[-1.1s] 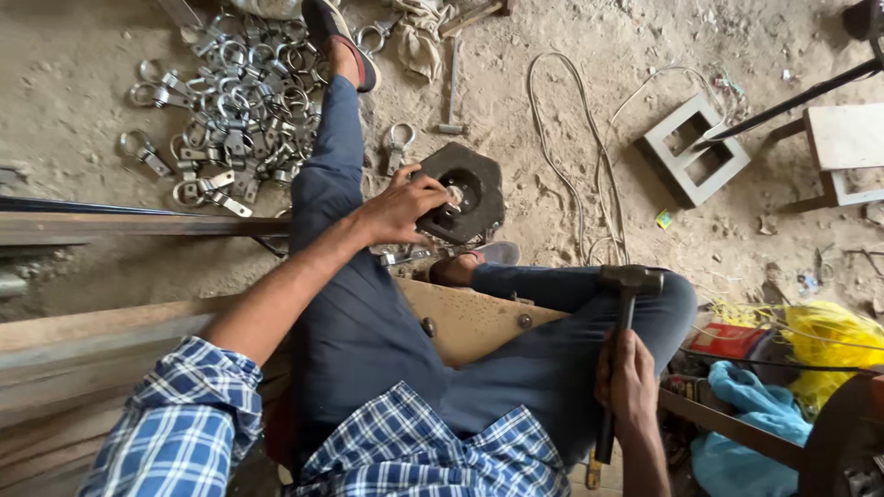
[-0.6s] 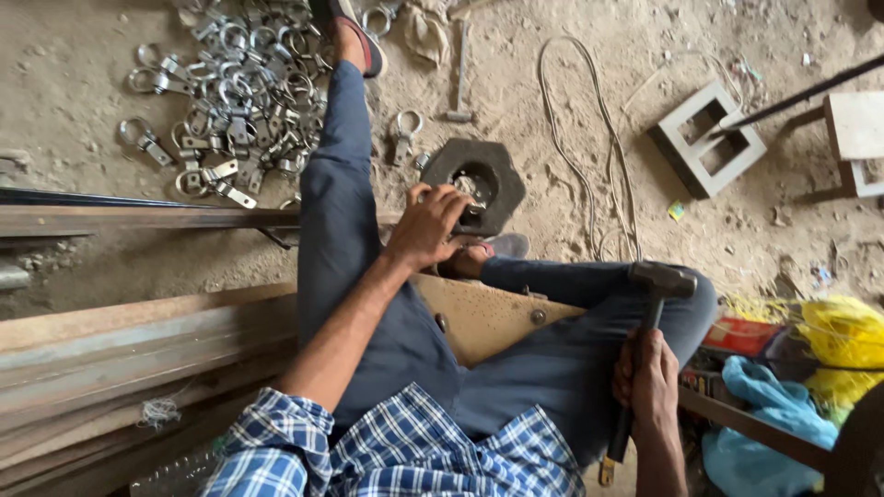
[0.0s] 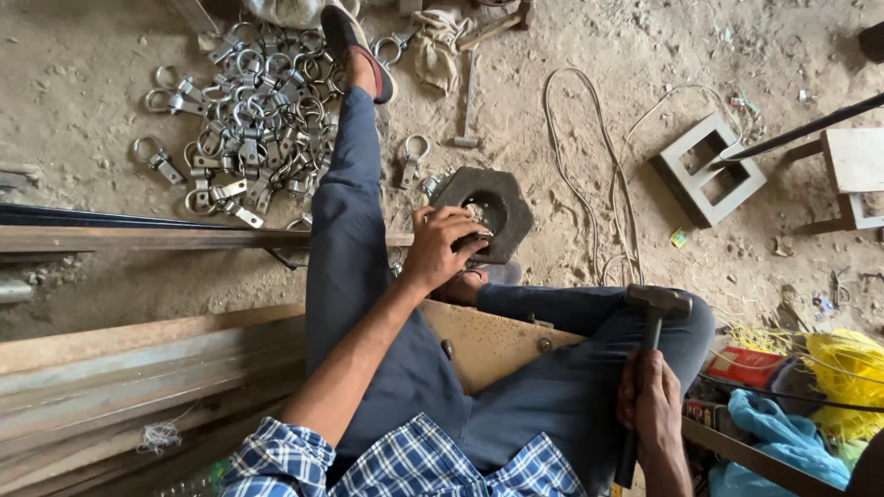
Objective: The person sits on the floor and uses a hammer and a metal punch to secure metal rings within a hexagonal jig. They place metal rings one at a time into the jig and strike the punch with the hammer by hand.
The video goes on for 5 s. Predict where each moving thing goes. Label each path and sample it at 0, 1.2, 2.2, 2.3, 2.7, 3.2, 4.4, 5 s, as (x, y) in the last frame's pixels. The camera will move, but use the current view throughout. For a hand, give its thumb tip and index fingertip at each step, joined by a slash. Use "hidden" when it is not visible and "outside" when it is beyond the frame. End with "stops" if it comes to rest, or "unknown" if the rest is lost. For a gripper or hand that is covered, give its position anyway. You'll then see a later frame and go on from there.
hammer: (652, 333) (552, 225) (531, 250) (559, 235) (521, 258) (521, 260) (533, 249) (530, 252)
left hand: (486, 243)/(482, 229) (482, 274)/(484, 239) stops
right hand: (657, 350)/(626, 363) (555, 255)/(558, 267) (537, 275)/(544, 281) (560, 268)/(565, 276) (526, 287)/(536, 287) (530, 282)/(540, 286) (531, 276)/(538, 269) (530, 273)/(535, 278)

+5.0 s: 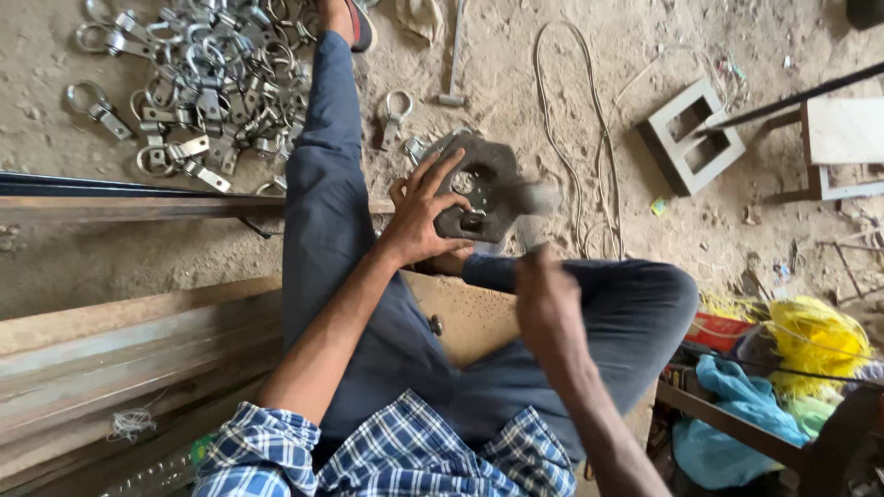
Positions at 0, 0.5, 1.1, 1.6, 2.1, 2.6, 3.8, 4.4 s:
hammer: (530, 235) (665, 211) (634, 215) (585, 268) (589, 312) (592, 317) (587, 302) (526, 222)
left hand: (468, 252)/(465, 217) (469, 249)/(465, 213) (470, 247)/(463, 213) (480, 246)/(473, 208) (465, 252)/(463, 211) (466, 245)/(465, 206) (484, 237)/(474, 203) (483, 238)/(475, 204)
right hand: (530, 257)/(534, 262) (603, 251)/(601, 252) (585, 258)/(599, 249) (583, 303)/(581, 310) (589, 339)/(576, 358) (591, 338)/(574, 352) (591, 327)/(579, 341) (532, 248)/(540, 249)

